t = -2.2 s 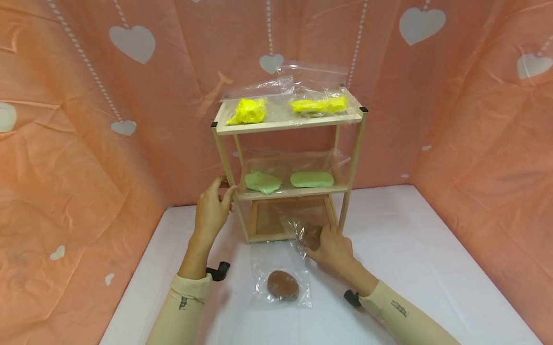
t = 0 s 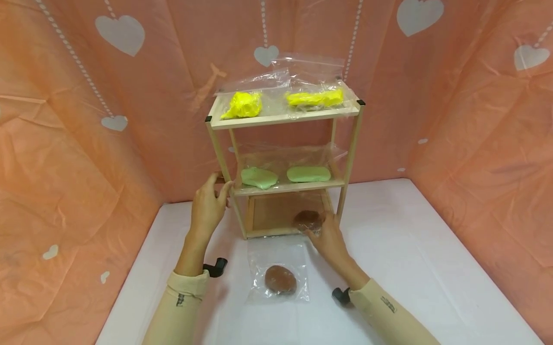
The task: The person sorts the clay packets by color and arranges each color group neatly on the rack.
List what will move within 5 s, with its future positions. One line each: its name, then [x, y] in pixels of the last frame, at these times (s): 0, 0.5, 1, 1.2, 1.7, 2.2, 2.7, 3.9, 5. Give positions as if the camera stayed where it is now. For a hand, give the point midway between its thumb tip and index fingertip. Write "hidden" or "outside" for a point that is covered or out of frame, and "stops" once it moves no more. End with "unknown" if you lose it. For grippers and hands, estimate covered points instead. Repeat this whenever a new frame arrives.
right hand: [310, 223] [307, 230] [309, 224] [310, 224] [310, 224] [297, 239] [288, 260] [281, 284] [278, 284]

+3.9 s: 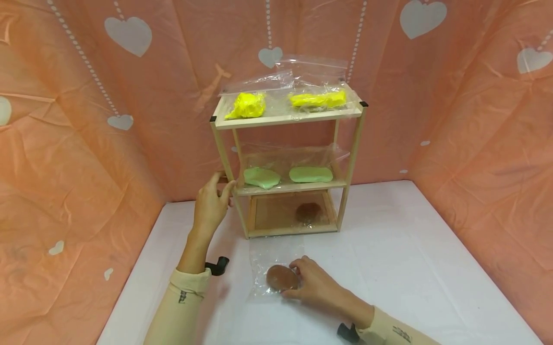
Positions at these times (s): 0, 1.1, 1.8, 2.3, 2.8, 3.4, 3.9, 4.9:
brown clay in clear bag: [282, 277] [280, 275] [283, 279] [285, 275] [290, 270] [291, 254] [284, 238] [277, 231]
right hand: [282, 284] [280, 283] [285, 286] [288, 279] [294, 274] [295, 257] [286, 241] [279, 232]

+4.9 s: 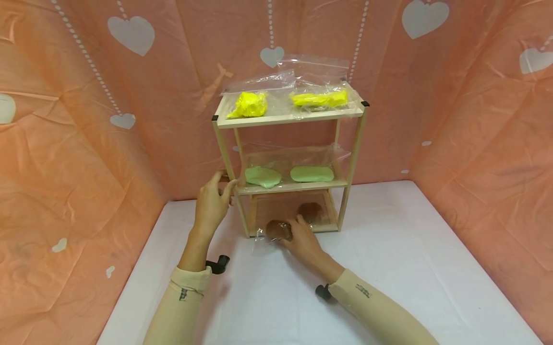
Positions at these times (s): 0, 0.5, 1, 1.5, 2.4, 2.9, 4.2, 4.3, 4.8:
brown clay in clear bag: [278, 230] [277, 232] [276, 234] [275, 234] [279, 219] stops

